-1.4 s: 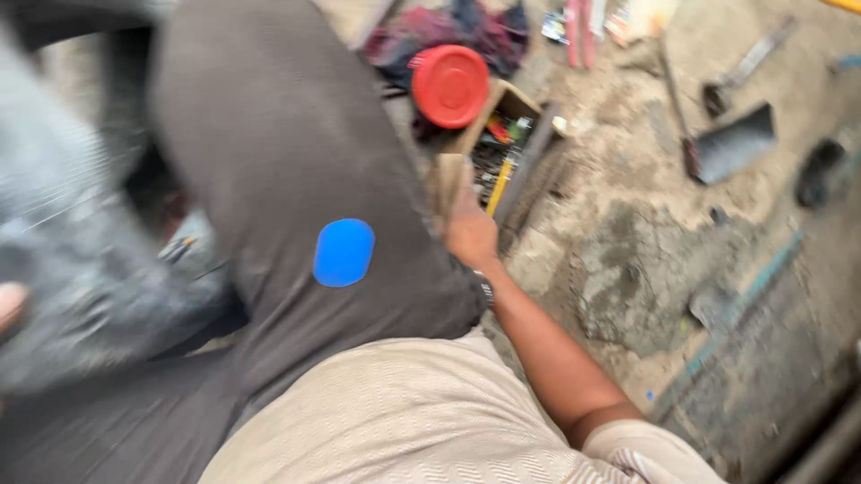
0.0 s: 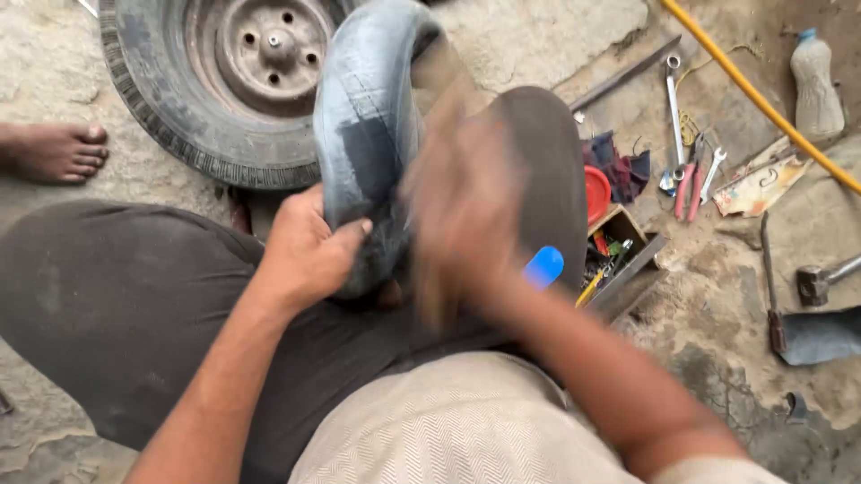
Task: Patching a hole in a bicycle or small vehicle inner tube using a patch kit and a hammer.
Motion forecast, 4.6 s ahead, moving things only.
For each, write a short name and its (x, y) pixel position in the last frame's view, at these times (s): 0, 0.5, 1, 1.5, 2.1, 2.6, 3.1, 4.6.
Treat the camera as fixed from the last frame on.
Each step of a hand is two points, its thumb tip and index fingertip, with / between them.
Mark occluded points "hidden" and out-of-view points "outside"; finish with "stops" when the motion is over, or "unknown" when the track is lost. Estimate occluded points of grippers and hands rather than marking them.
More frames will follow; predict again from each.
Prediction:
gray rubber inner tube: (369, 145) (361, 132) (378, 144) (382, 142) (350, 141) (357, 149) (377, 152) (347, 141)
long wooden block: (439, 202) (412, 172) (453, 99) (499, 97) (392, 178) (417, 83) (473, 44) (708, 165)
left hand: (364, 219)/(374, 192) (380, 229)/(396, 216) (380, 238)/(394, 227) (373, 249)/(389, 218) (364, 261)/(383, 247) (366, 254)/(381, 229) (362, 253)/(379, 205) (317, 225)/(309, 156)
right hand: (466, 38)/(484, 22) (414, 94)/(419, 65) (441, 38)/(453, 22) (497, 46)/(495, 53) (416, 39)/(414, 38) (404, 21)/(404, 9) outside (704, 149)/(739, 105)

